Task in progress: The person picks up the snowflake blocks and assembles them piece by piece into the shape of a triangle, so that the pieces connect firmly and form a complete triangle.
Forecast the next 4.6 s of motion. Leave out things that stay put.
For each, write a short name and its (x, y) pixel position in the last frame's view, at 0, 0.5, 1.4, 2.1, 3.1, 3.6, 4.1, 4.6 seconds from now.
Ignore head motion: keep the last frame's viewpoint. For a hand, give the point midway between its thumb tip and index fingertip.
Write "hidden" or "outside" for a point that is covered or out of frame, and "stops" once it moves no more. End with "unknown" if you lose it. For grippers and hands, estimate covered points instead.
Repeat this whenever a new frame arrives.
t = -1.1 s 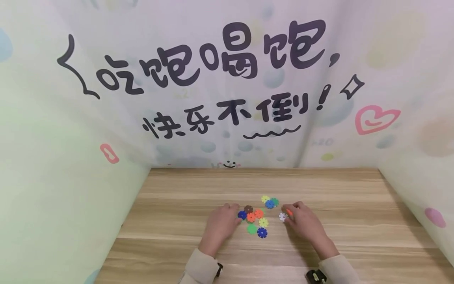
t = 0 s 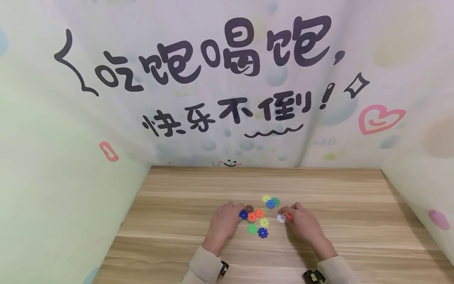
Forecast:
dark blue snowflake block: (243, 215) (243, 214) (241, 216) (239, 215) (244, 208) (248, 204) (252, 201) (254, 199)
white snowflake block: (282, 218) (281, 218) (279, 219) (279, 215) (277, 204) (274, 203) (270, 202) (270, 199)
left hand: (243, 214) (241, 215) (240, 218) (239, 218) (244, 210) (247, 206) (252, 204) (254, 202)
right hand: (282, 216) (279, 218) (275, 218) (275, 216) (273, 205) (269, 204) (266, 202) (267, 199)

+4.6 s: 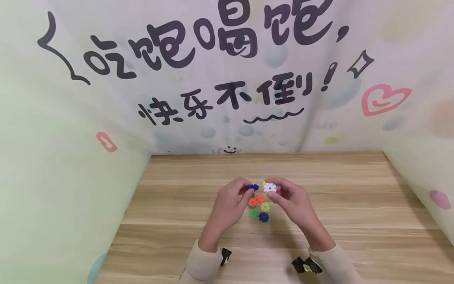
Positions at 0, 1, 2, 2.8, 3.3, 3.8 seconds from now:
white snowflake block: (270, 187) (266, 190) (264, 191) (257, 184) stops
right hand: (266, 187) (263, 190) (260, 191) (283, 174) (282, 184) (281, 199)

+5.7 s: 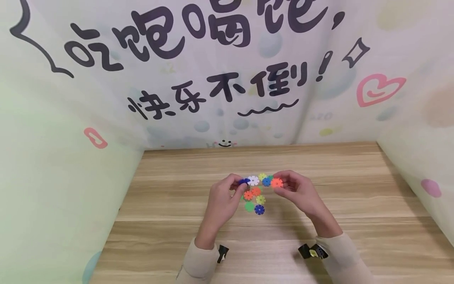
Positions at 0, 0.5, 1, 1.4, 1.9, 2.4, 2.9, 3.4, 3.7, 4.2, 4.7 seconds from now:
orange snowflake block: (277, 183) (271, 183) (269, 183) (268, 184) (266, 184) (266, 185) (267, 185) (266, 187) (266, 187) (260, 187) (258, 186)
right hand: (273, 184) (269, 183) (267, 183) (265, 184) (264, 185) (264, 185) (263, 185) (262, 186) (262, 187) (262, 182) (269, 171)

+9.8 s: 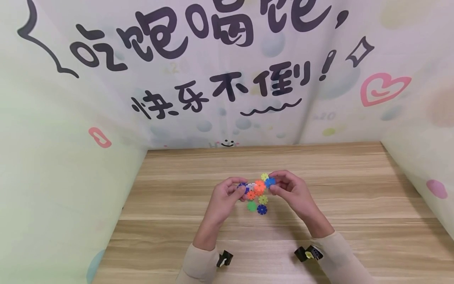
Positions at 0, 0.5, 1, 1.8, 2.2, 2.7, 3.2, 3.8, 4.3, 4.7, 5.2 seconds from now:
dark blue snowflake block: (243, 187) (243, 187) (244, 188) (244, 188) (244, 187) (243, 187) (243, 188) (242, 187) (236, 185) stops
white snowflake block: (251, 186) (251, 186) (252, 185) (252, 186) (252, 186) (251, 185) (251, 186) (250, 187) (243, 183) stops
orange snowflake block: (260, 186) (259, 186) (260, 185) (260, 186) (260, 186) (258, 185) (259, 186) (258, 186) (252, 183) (247, 181) (248, 180)
light blue snowflake block: (270, 182) (270, 182) (269, 183) (268, 184) (268, 185) (266, 184) (266, 185) (266, 186) (260, 181) (256, 179) (257, 179)
left hand: (245, 184) (246, 185) (245, 184) (245, 185) (246, 185) (245, 185) (245, 186) (245, 185) (238, 181) (234, 180) (235, 180)
right hand: (269, 182) (268, 181) (268, 179) (268, 181) (266, 181) (264, 180) (267, 183) (266, 186) (269, 171) (272, 170) (271, 180)

